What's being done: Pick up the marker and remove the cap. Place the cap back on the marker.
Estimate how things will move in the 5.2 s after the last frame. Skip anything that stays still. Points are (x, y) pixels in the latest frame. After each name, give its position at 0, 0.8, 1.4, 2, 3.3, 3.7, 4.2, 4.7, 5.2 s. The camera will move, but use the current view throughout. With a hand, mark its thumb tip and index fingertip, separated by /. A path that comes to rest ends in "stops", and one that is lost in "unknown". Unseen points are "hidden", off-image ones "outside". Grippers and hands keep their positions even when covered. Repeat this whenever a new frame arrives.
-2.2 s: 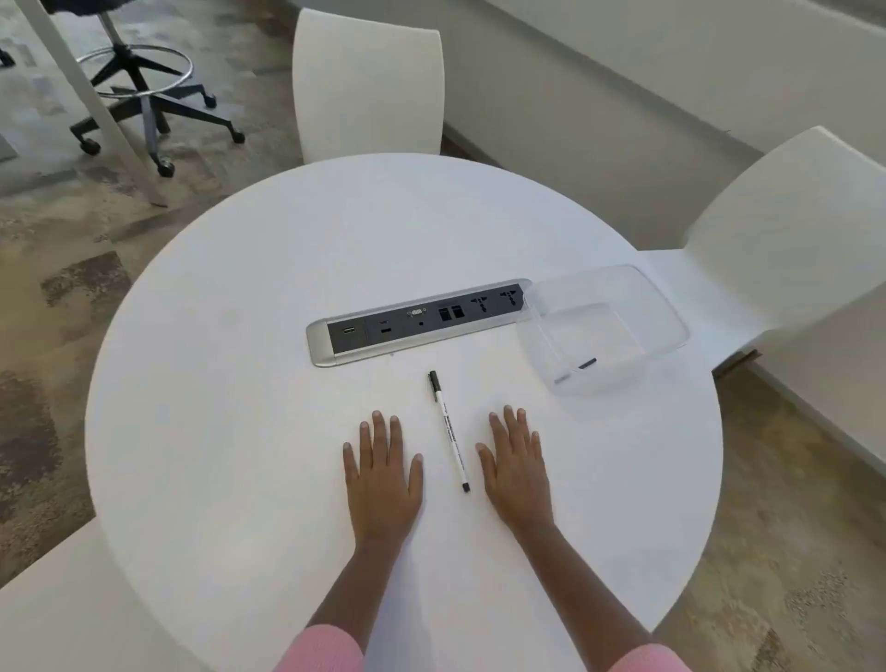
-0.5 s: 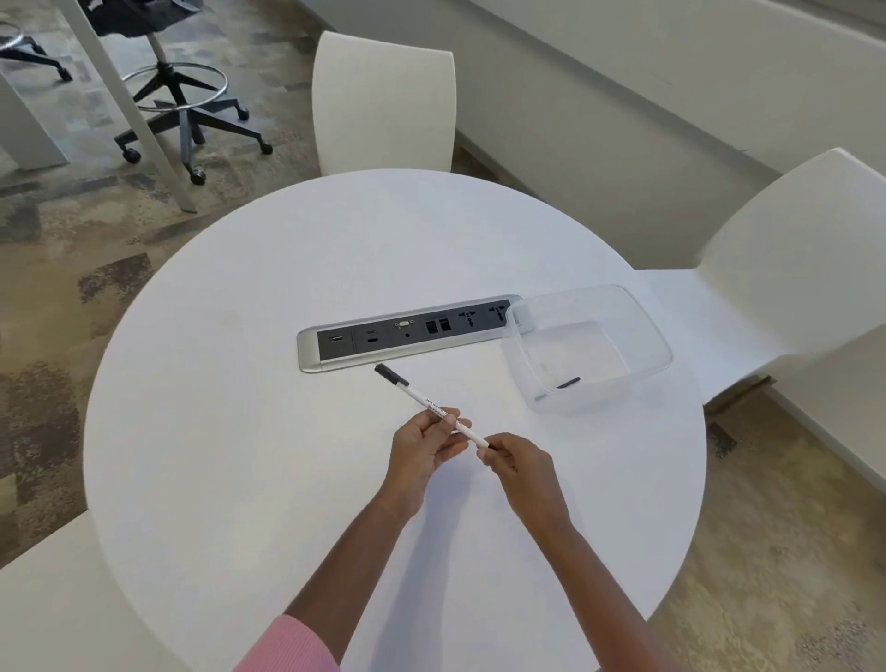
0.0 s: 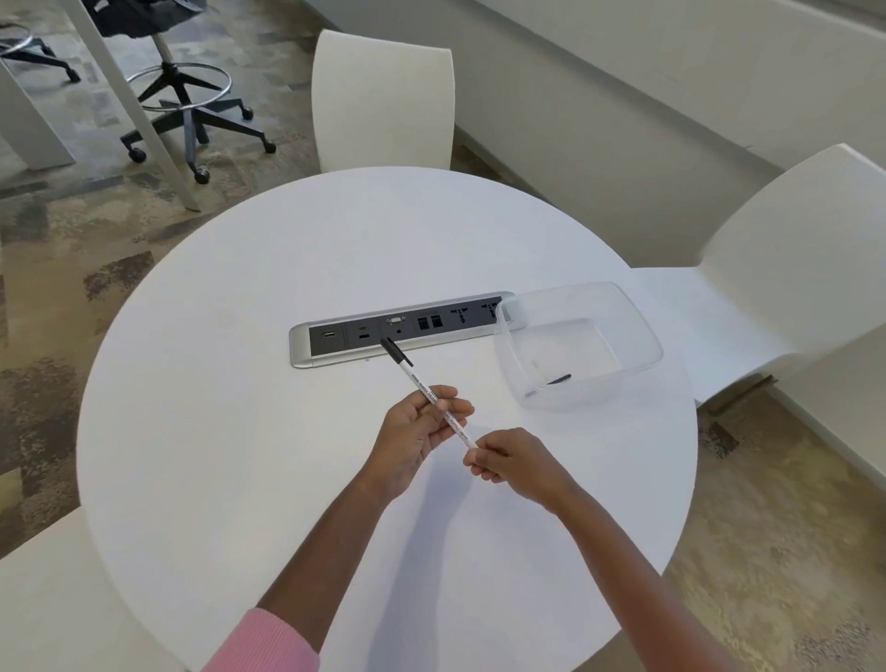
white marker with black cap: (429, 395) (406, 393) (463, 403) (486, 445) (542, 438) (453, 417) (428, 379) (398, 374) (444, 378)
small black end plug: hidden hidden (504, 371) hidden hidden (485, 345) hidden hidden hidden
left hand: (446, 401)/(456, 395) (444, 393)/(441, 389) (466, 399)/(487, 417) (455, 350)/(497, 355) (450, 351)/(468, 363) (473, 409)/(475, 381) (442, 376)/(454, 346) (437, 382)/(452, 378) (452, 374)/(468, 388)
right hand: (472, 454)/(464, 468) (487, 422)/(485, 427) (491, 381)/(486, 373) (458, 379)/(443, 400) (465, 382)/(452, 366) (460, 364)/(454, 376) (474, 360)/(487, 389) (473, 385)/(477, 402) (498, 370)/(492, 372)

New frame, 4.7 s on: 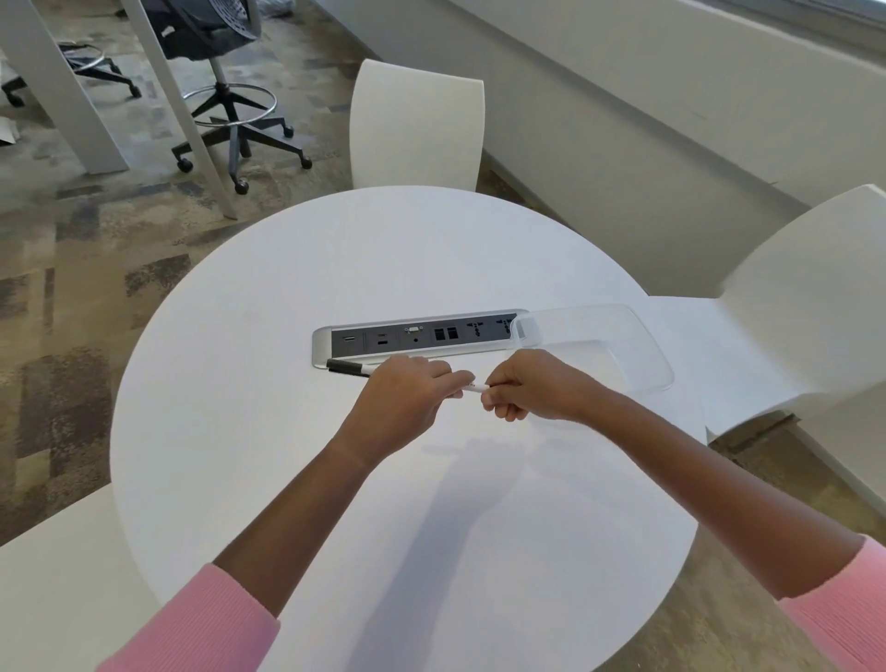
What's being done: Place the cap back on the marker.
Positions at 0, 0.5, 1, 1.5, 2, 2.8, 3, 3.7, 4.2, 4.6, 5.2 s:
white marker with black cap: (413, 377) (456, 384) (426, 386) (413, 380) (432, 384) (408, 377) (406, 376) (425, 370) (416, 365) (409, 369) (398, 366)
left hand: (449, 386)/(463, 383) (463, 379)/(478, 393) (463, 395)/(453, 389) (466, 371)/(460, 383) (474, 376)/(476, 395) (429, 375)/(439, 352) (430, 377)/(436, 367) (444, 362)/(446, 357) (437, 357)/(442, 353) (438, 365)/(442, 358) (432, 354)/(432, 351)
right hand: (482, 392)/(486, 408) (508, 379)/(502, 380) (479, 375)/(492, 407) (487, 355)/(509, 392) (490, 357)/(506, 402) (477, 395)/(493, 426) (477, 391)/(488, 425) (501, 381)/(513, 389) (499, 363)/(494, 422) (481, 392)/(475, 417) (511, 386)/(494, 381)

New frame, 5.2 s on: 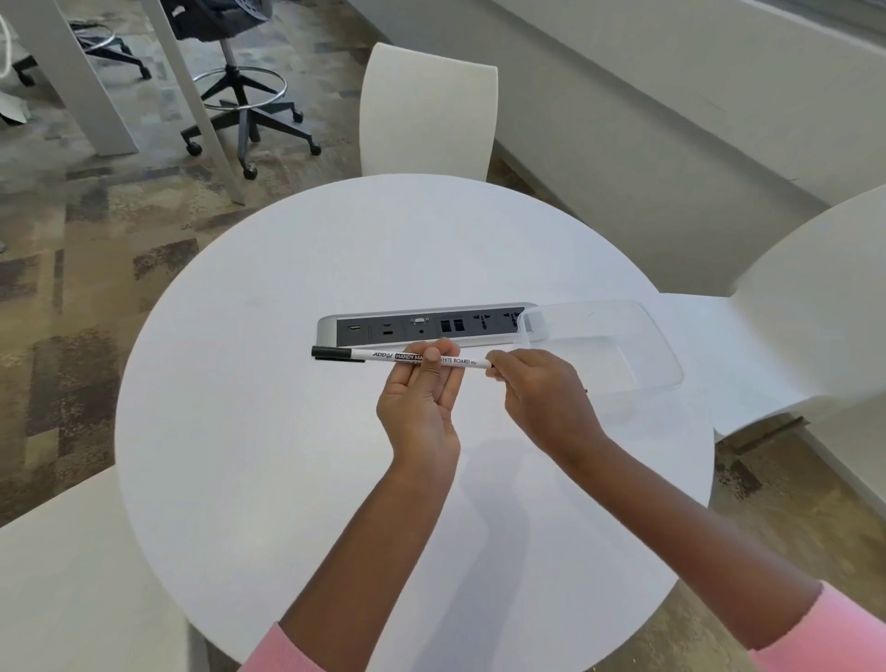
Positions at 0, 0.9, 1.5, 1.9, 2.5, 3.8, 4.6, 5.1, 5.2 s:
white marker with black cap: (403, 358) (423, 361) (419, 355) (410, 368) (404, 368) (402, 368) (409, 364) (392, 365) (392, 367)
small black end plug: hidden hidden hidden (490, 389) (483, 394) hidden (481, 396) (467, 400) (468, 398)
left hand: (439, 346)/(438, 343) (390, 344)/(391, 340) (445, 366)/(450, 346) (441, 367)/(442, 361) (436, 368)/(436, 364) (440, 375)/(451, 361) (456, 371)/(459, 375) (442, 375)/(447, 374) (444, 374)/(447, 375)
right hand: (518, 380)/(500, 375) (526, 374)/(513, 385) (488, 392)/(478, 407) (504, 393)/(493, 389) (487, 393)/(478, 398) (477, 396)/(468, 399) (482, 399)/(480, 394) (471, 398)/(469, 405) (473, 401)/(470, 410)

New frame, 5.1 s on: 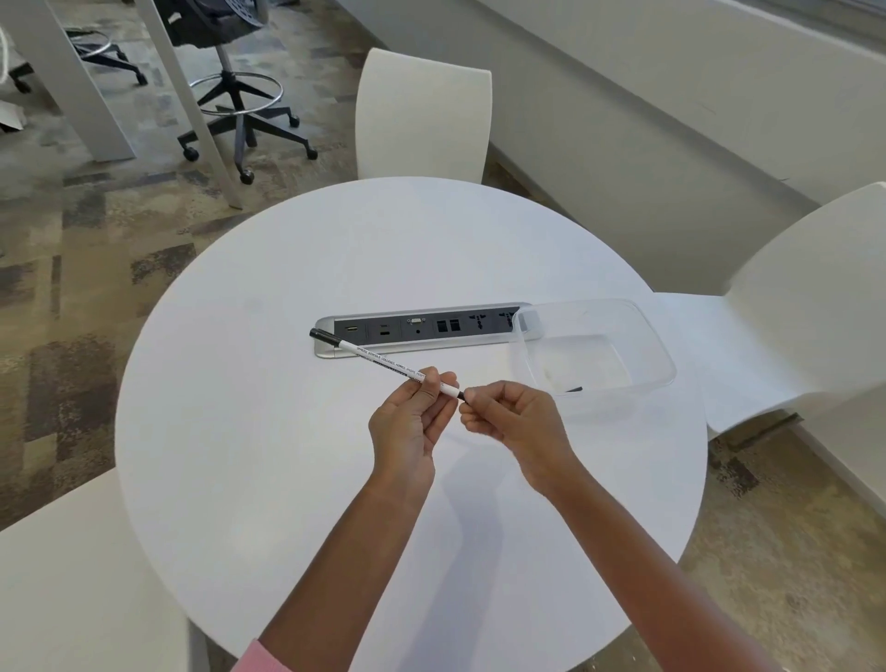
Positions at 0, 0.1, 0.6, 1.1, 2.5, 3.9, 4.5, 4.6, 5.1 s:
white marker with black cap: (388, 363) (388, 365) (387, 366) (383, 371) (385, 360) (410, 366) (397, 360) stops
small black end plug: (462, 396) (463, 394) (466, 397) hidden hidden (475, 393) (476, 387) stops
left hand: (437, 372)/(442, 372) (439, 372)/(442, 373) (443, 373)/(450, 374) (441, 379)/(443, 376) (440, 366)/(443, 364) (452, 369)/(457, 371) (426, 358)/(427, 352) stops
right hand: (465, 395)/(464, 402) (467, 398)/(465, 406) (465, 379)/(459, 414) (461, 385)/(467, 422) (458, 386)/(457, 384) (480, 394)/(480, 383) (478, 390)/(470, 396) (482, 388)/(471, 397) (478, 379)/(468, 387)

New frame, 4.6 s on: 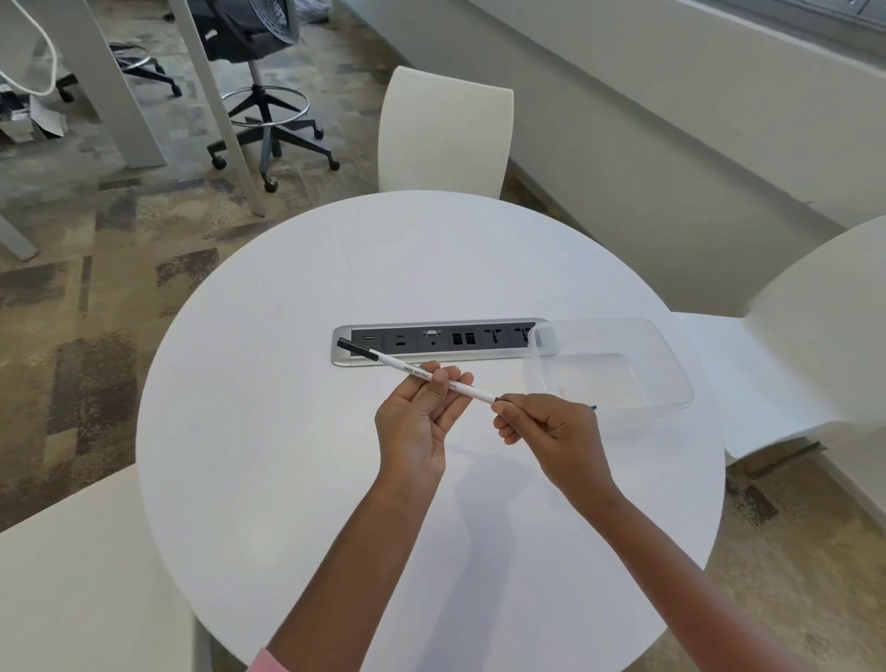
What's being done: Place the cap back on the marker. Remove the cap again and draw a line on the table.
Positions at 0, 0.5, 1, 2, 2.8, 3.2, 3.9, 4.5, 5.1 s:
white marker with black cap: (418, 373) (414, 368) (413, 374) (413, 379) (358, 382) (364, 394) (390, 431) (413, 453) (479, 422)
small black end plug: (492, 402) (492, 397) hidden hidden (499, 432) (501, 449) stops
left hand: (445, 371)/(447, 367) (445, 365)/(446, 367) (441, 370)/(444, 371) (443, 379)/(442, 378) (388, 379)/(387, 379) (392, 389)/(391, 392) (411, 427)/(414, 428) (415, 449)/(425, 473) (404, 460)/(387, 423)
right hand: (498, 404)/(487, 412) (494, 394)/(484, 402) (484, 401)/(475, 407) (480, 399)/(490, 433) (509, 434)/(508, 440) (514, 454)/(515, 455) (451, 443)/(440, 459) (413, 474)/(398, 484) (445, 447)/(442, 440)

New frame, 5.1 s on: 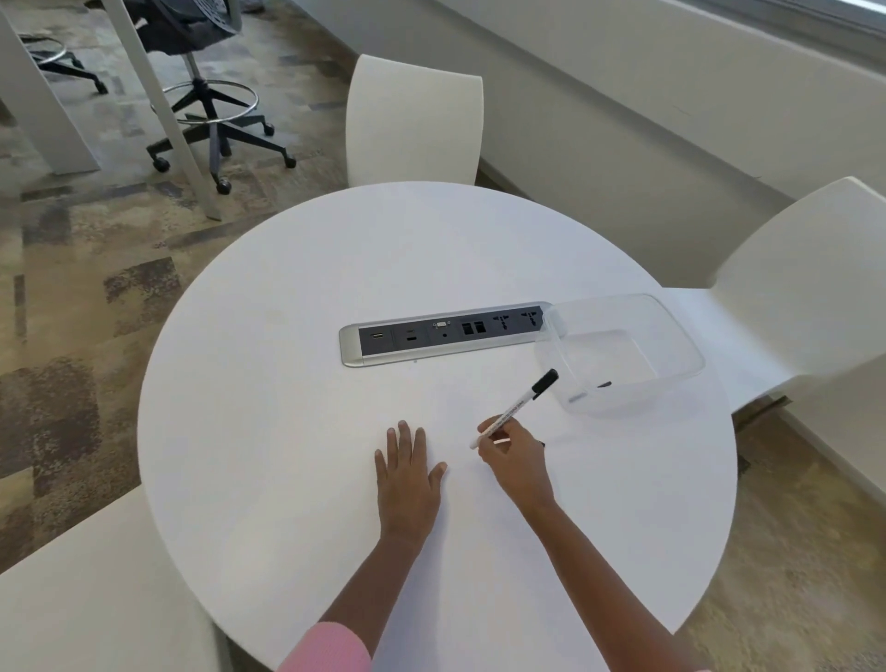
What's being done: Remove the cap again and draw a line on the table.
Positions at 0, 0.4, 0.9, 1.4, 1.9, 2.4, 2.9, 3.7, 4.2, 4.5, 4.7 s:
white marker with black cap: (514, 409) (503, 414) (491, 428) (527, 412) (536, 430) (486, 440) (535, 397) (485, 409) (483, 417) stops
thin blue ink reservoir: hidden hidden hidden hidden hidden hidden (469, 427) (487, 483) stops
left hand: (437, 456)/(413, 421) (432, 432)/(417, 436) (434, 448)/(416, 429) stops
right hand: (482, 437)/(479, 431) (480, 419)/(474, 412) (477, 437)/(472, 428) (485, 433)/(480, 429) (496, 436)/(484, 435) (477, 446)/(475, 446) (500, 408)/(494, 411) (501, 434)/(503, 429) (490, 439)/(492, 420) (477, 503)/(480, 493) (483, 501)/(486, 498)

